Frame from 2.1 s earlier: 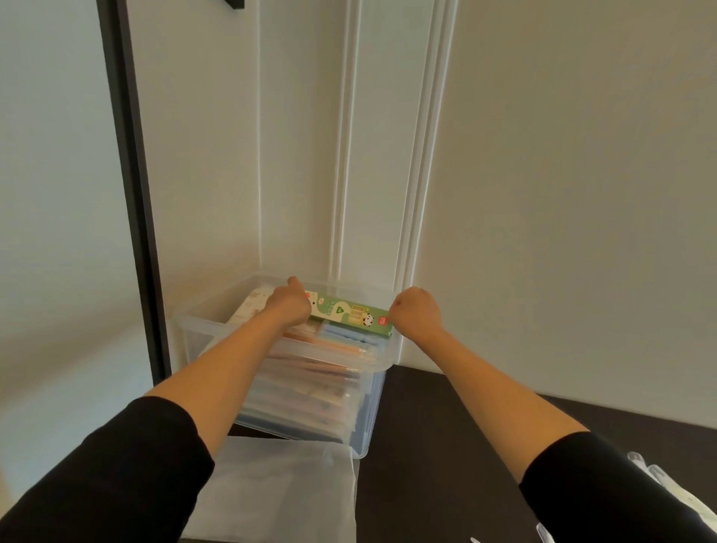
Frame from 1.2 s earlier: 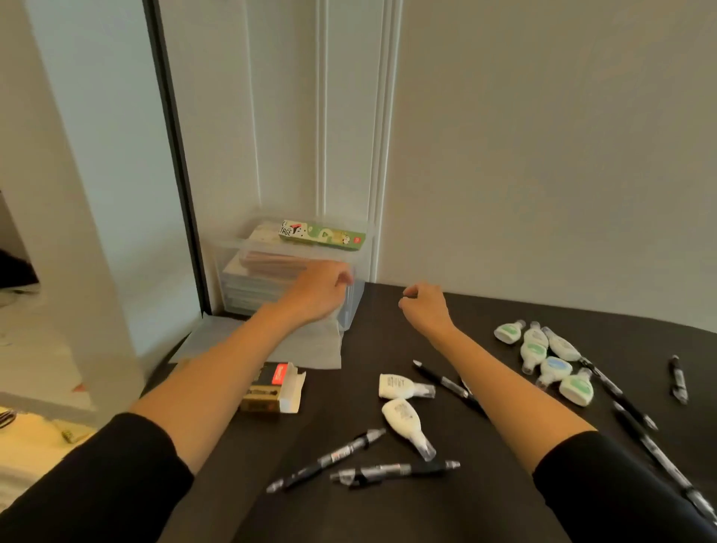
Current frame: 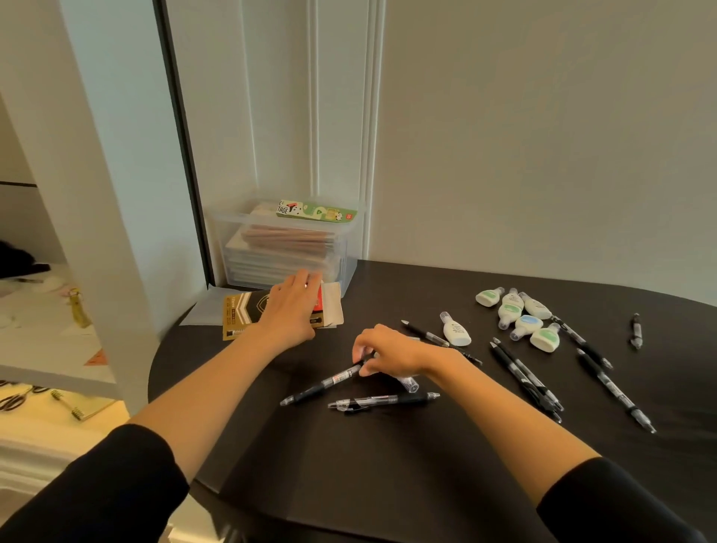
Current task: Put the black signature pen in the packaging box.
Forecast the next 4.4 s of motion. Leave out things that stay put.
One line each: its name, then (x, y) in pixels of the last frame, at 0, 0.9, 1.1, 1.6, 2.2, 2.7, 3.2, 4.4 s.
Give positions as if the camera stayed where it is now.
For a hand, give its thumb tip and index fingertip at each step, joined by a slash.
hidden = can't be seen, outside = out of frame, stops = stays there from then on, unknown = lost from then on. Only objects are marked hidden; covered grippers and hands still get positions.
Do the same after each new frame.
black and gold pen box: (274, 310) (343, 301) (339, 306) (352, 307) (374, 316) (376, 320) (354, 314) (374, 314)
black signature pen: (328, 383) (432, 288) (433, 293) (418, 312) hidden hidden hidden hidden
black signature pen: (384, 401) (384, 401) (384, 401) (384, 401) (384, 401) (384, 401) (384, 401) (514, 319)
left hand: (313, 327)/(322, 270) (383, 314)/(381, 266) (379, 317)/(376, 271) (392, 325)/(399, 277) (410, 340)/(424, 289) (410, 344)/(427, 293) (395, 331)/(402, 282) (414, 329)/(417, 276)
right hand: (358, 369)/(353, 362) (461, 291)/(469, 277) (459, 296)/(467, 285) (431, 312)/(432, 303) (413, 333)/(406, 328) (410, 336)/(402, 331) (433, 337)/(441, 334) (495, 315)/(492, 307)

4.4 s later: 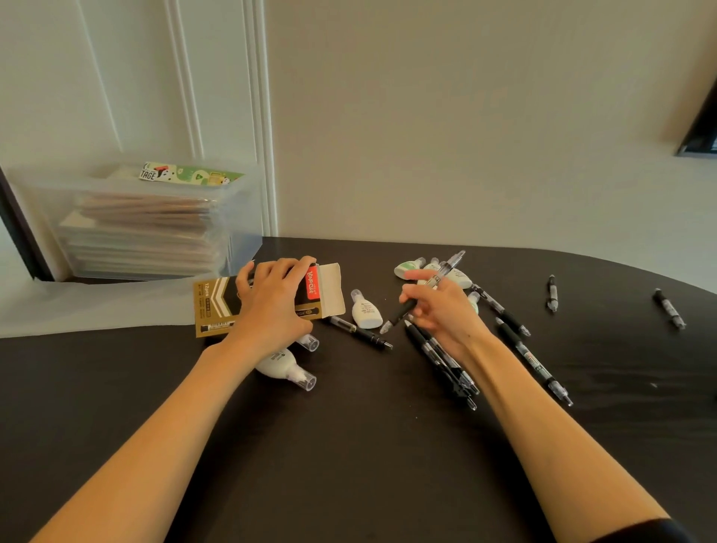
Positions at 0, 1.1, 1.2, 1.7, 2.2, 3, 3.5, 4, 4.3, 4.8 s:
black and gold pen box: (260, 300) (295, 302) (304, 303) (337, 304) (353, 308) (347, 311) (340, 312) (337, 311) (341, 309) (371, 315)
black signature pen: (422, 292) (378, 290) (384, 293) hidden hidden hidden hidden hidden hidden hidden
black signature pen: (446, 357) (446, 357) (446, 357) (446, 357) (446, 357) (452, 343) (461, 320) (442, 305) (459, 293) (449, 306)
left hand: (311, 314)/(312, 248) (344, 320)/(351, 254) (355, 322)/(363, 256) (389, 329)/(400, 261) (401, 335)/(415, 265) (401, 332)/(405, 264) (394, 333)/(396, 269) (392, 328)/(393, 262) (395, 322)/(394, 256) (426, 336)/(432, 266)
right hand: (404, 289)/(400, 280) (388, 292)/(390, 282) (391, 296)/(388, 284) (394, 315)/(391, 305) (401, 328)/(388, 321) (462, 350)/(466, 354) (489, 307)/(474, 301) (499, 288)/(489, 292) (520, 287)/(510, 289) (462, 305)/(457, 296)

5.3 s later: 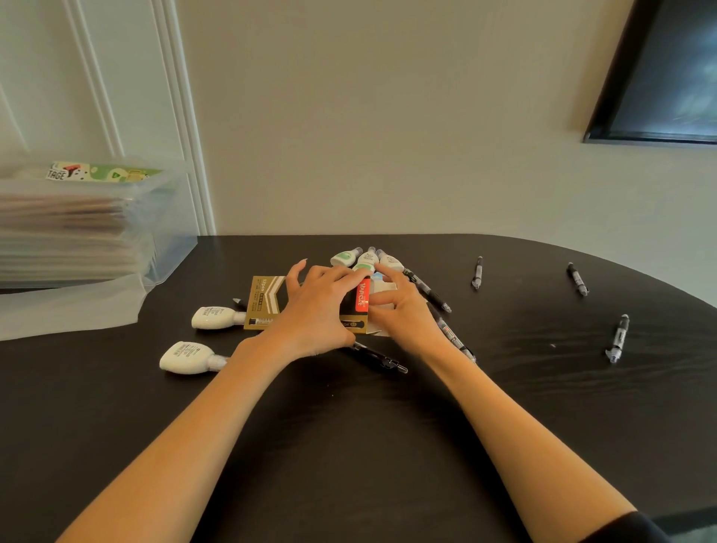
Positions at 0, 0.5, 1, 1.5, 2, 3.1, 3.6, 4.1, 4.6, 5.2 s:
black and gold pen box: (308, 305) (310, 302) (317, 302) (307, 302) (324, 304) (335, 304) (338, 307) (320, 288) (329, 290) (322, 291)
black signature pen: (451, 334) (451, 334) (444, 323) (421, 288) (416, 295) (405, 288) hidden hidden hidden hidden
black signature pen: (427, 291) (427, 291) (427, 291) (427, 291) (427, 291) (427, 291) (427, 291) (427, 291) (441, 309) (445, 260)
left hand: (358, 330)/(372, 261) (361, 321)/(366, 254) (368, 317)/(371, 251) (359, 313)/(359, 248) (374, 320)/(378, 254) (385, 323)/(393, 254) (387, 330)/(399, 261) (370, 293)/(369, 234) (376, 300)/(380, 238) (368, 300)/(370, 240)
right hand: (354, 304)/(342, 299) (446, 304)/(463, 324) (452, 328)/(457, 337) (453, 282)/(442, 286) (442, 288)/(425, 292) (403, 289)/(397, 279) (390, 297)/(381, 294) (432, 294)/(446, 293) (431, 312)/(459, 319) (456, 241)/(453, 243)

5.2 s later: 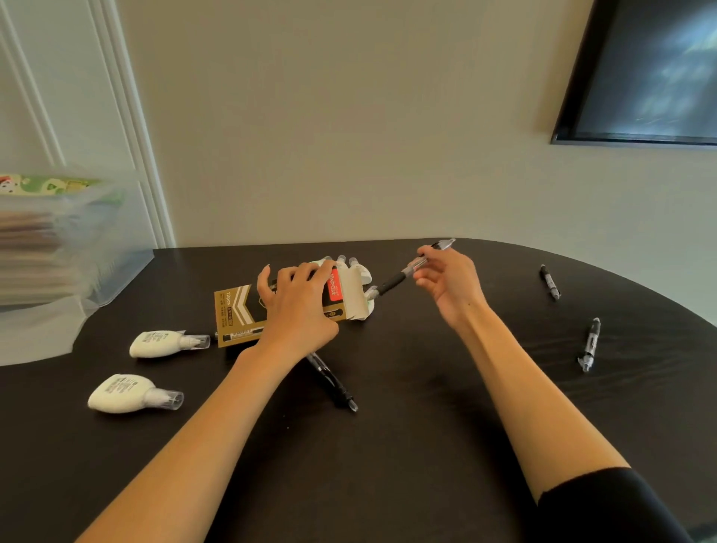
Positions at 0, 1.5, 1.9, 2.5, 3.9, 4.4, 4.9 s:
black and gold pen box: (280, 308) (280, 312) (283, 310) (320, 294) (243, 305) (239, 309) (249, 303)
black signature pen: (452, 279) (452, 279) (452, 279) hidden (354, 282) (332, 278) (331, 277)
left hand: (331, 315)/(331, 251) (327, 345)/(351, 276) (322, 347)/(352, 281) (337, 321)/(380, 270) (270, 313)/(312, 267) (269, 324)/(304, 264) (272, 326)/(308, 262)
right hand: (422, 249)/(418, 251) (335, 293)/(331, 289) (342, 303)/(334, 298) (441, 273)/(423, 271) (385, 262)/(373, 269) (342, 268)/(341, 268) (347, 263)/(335, 268)

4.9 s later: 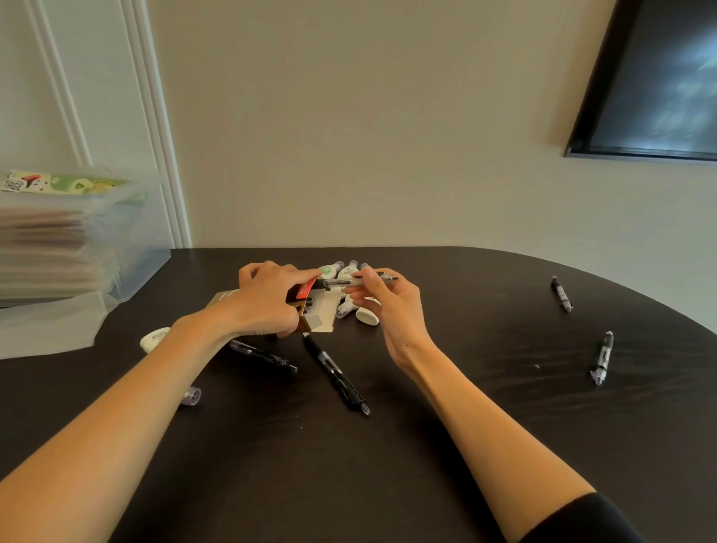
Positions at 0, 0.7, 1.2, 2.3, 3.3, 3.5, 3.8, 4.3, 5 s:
black and gold pen box: (266, 305) (281, 307) (287, 309) (362, 308) (279, 304) (199, 308) (174, 320) (180, 330) (185, 331)
black signature pen: (603, 358) (603, 358) (603, 358) (603, 358) (415, 279) (347, 297) (274, 311) (263, 318) (264, 319)
left hand: (287, 328)/(323, 266) (301, 328)/(338, 270) (309, 330)/(344, 271) (397, 332)/(420, 276) (323, 321)/(351, 260) (237, 320)/(274, 259) (226, 333)/(254, 270) (222, 355)/(250, 273) (239, 349)/(250, 266)
right hand: (362, 268)/(351, 273) (343, 283)/(344, 274) (351, 289)/(353, 289) (516, 317)/(526, 300) (460, 267)/(451, 280) (388, 271)/(384, 289) (303, 280)/(300, 298) (288, 284)/(277, 301) (293, 295)/(290, 302)

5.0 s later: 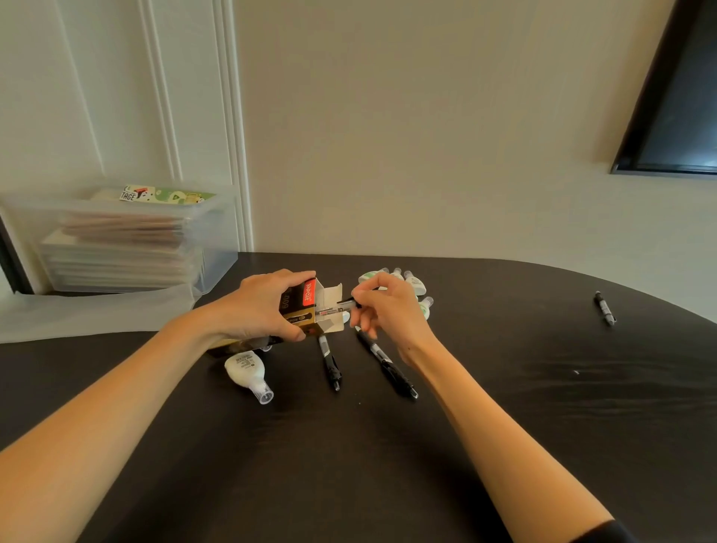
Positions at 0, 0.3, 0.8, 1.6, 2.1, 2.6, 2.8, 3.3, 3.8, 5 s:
black and gold pen box: (267, 317) (262, 320) (268, 323) (275, 315) (268, 301) (297, 276) (379, 264) (505, 278) (481, 277) (246, 302)
black signature pen: (605, 309) (605, 309) (605, 309) (605, 309) (605, 309) (605, 309) (605, 309) (605, 309) (581, 303) (317, 287)
left hand: (309, 335)/(318, 266) (309, 335)/(316, 269) (314, 335)/(324, 272) (321, 330)/(329, 263) (311, 311)/(303, 243) (345, 280)/(339, 221) (423, 270)/(418, 216) (555, 288)/(548, 244) (528, 289)/(526, 244) (295, 316)/(298, 251)
right hand: (355, 292)/(355, 296) (368, 291)/(367, 292) (344, 295)/(343, 289) (319, 312)/(313, 312) (316, 363)/(344, 364) (362, 309)/(362, 315) (462, 294)/(454, 300) (598, 312)/(608, 297) (592, 306)/(587, 304) (335, 266)/(318, 279)

